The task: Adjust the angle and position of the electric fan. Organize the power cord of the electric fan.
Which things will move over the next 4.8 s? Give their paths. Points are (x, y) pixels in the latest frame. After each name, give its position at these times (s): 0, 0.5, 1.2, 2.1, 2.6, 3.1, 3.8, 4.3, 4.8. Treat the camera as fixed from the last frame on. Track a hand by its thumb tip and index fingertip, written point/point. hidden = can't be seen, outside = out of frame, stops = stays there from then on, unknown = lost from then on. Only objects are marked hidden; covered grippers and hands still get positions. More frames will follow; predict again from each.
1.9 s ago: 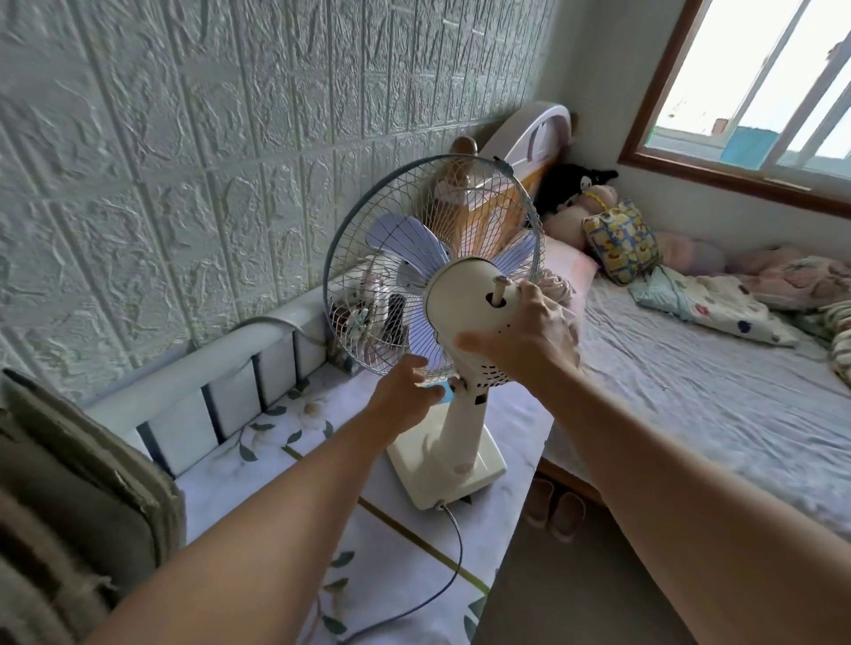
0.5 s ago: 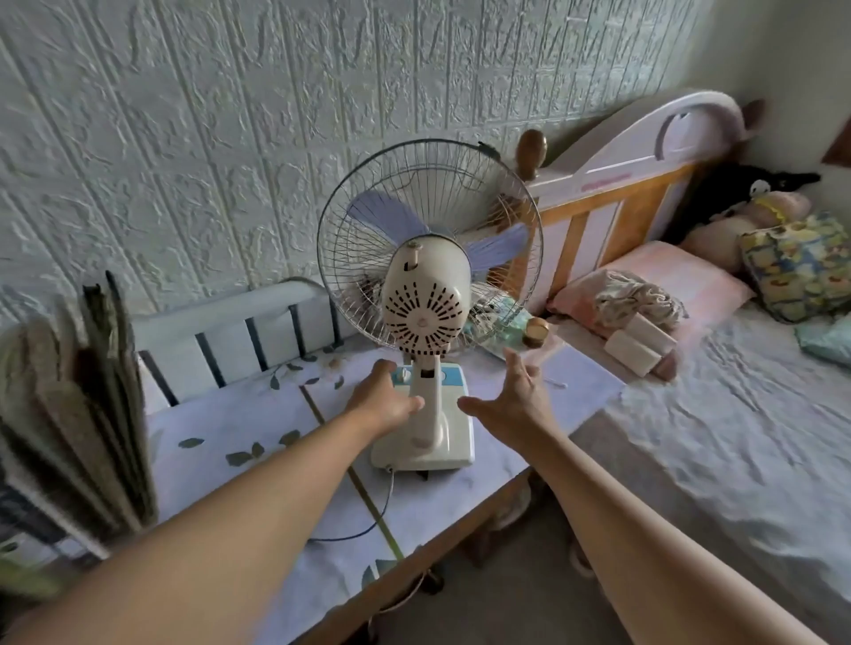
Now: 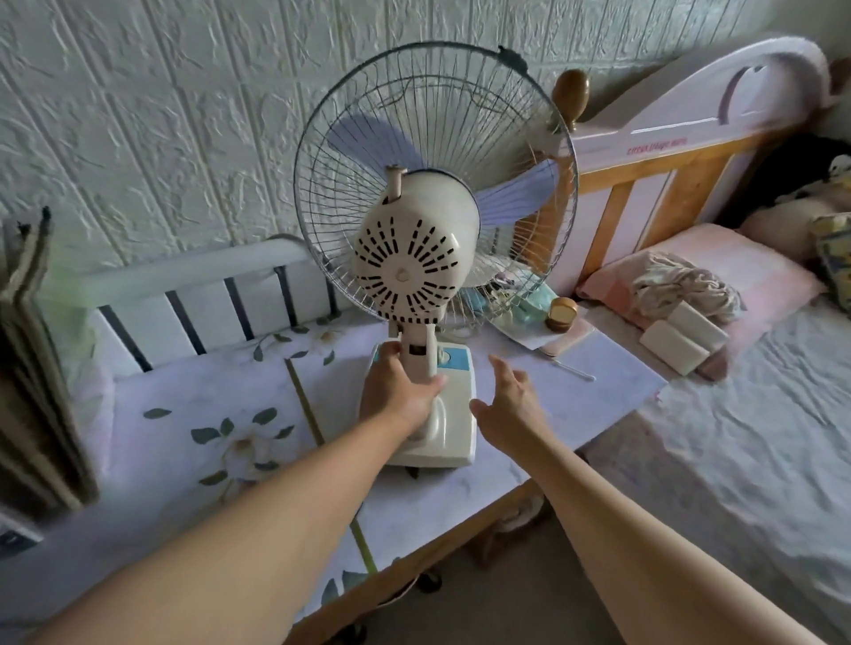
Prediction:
white desk fan with blue blades: (418, 273) (412, 263) (452, 267) (465, 259) (475, 254) (461, 242) (451, 247) stops
gray fan power cord: (342, 532) (342, 532) (342, 532) (342, 532) (342, 532) (342, 532) (342, 532) (310, 410) (30, 513)
left hand: (442, 370)/(404, 349) (439, 363)/(401, 337) (410, 383)/(403, 339) (419, 371)/(388, 341) (428, 357)/(415, 317) (425, 342)/(414, 302) (381, 361)/(361, 323) (307, 424)/(309, 420) (157, 419)/(164, 448)
right hand: (472, 398)/(488, 352) (457, 403)/(468, 384) (433, 437)/(477, 425) (476, 424)/(502, 428) (480, 420)/(510, 433) (474, 403)/(504, 420) (449, 415)/(501, 406) (385, 446)/(424, 416) (204, 429)/(198, 376)

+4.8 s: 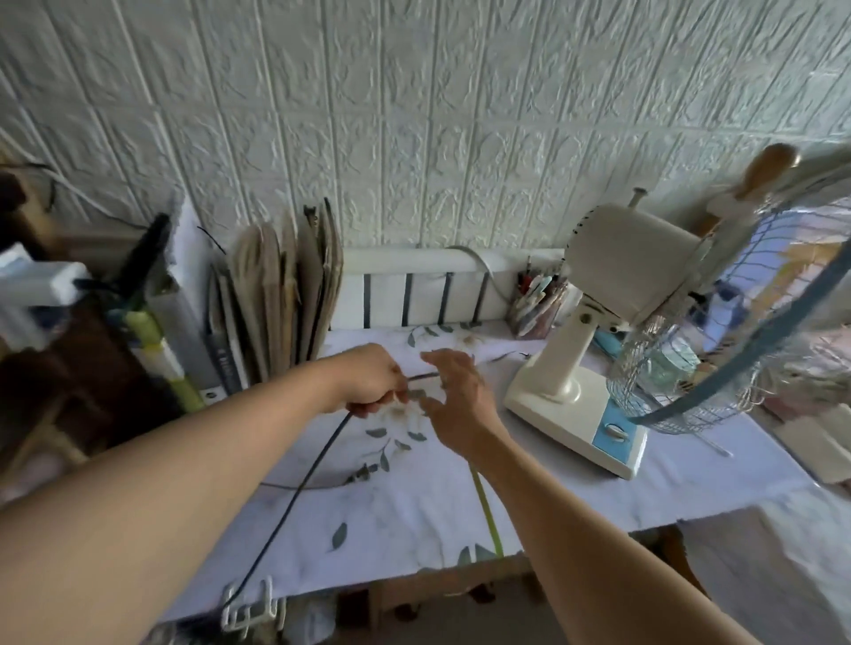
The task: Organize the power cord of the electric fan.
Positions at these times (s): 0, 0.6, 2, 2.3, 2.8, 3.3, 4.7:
gray fan power cord: (346, 420) (283, 472) hidden hidden hidden hidden (167, 167)
left hand: (403, 379)/(407, 402) (282, 426)/(286, 467) (24, 139)/(42, 222) (13, 134)/(36, 230) (36, 269)/(34, 313) outside (137, 232)/(150, 218)
right hand: (425, 396)/(423, 354) (353, 448)/(333, 412) (470, 206)/(423, 249) (375, 185)/(349, 258) (364, 169)/(331, 223) (321, 260)/(284, 262) (266, 217)/(265, 221)

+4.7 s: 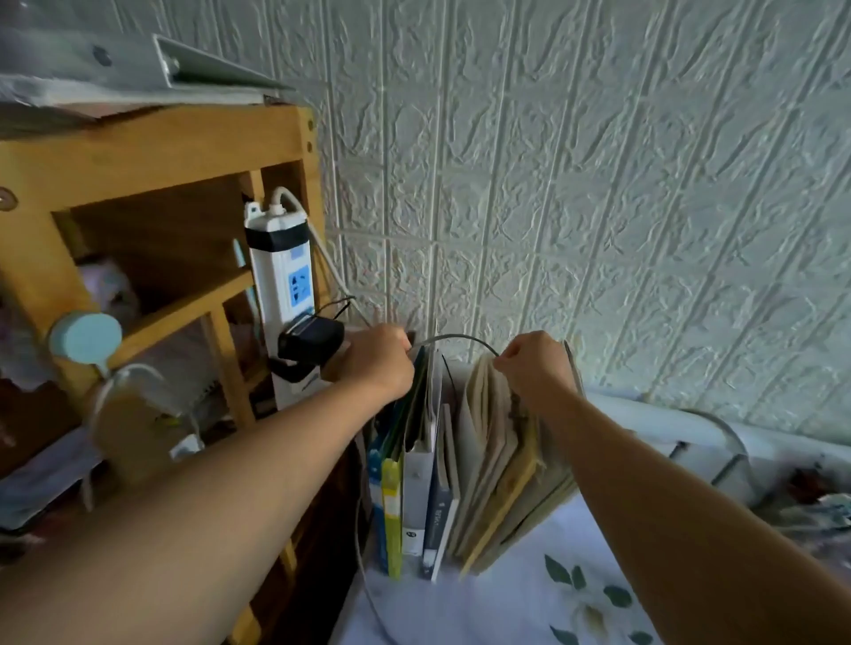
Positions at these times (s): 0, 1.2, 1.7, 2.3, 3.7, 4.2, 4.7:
gray fan power cord: (459, 336) outside hidden hidden hidden hidden hidden
left hand: (397, 365)/(408, 350) (413, 400)/(398, 365) (509, 620)/(503, 568) outside outside outside outside
right hand: (507, 363)/(503, 364) (536, 408)/(550, 396) outside/(708, 622) outside outside outside outside

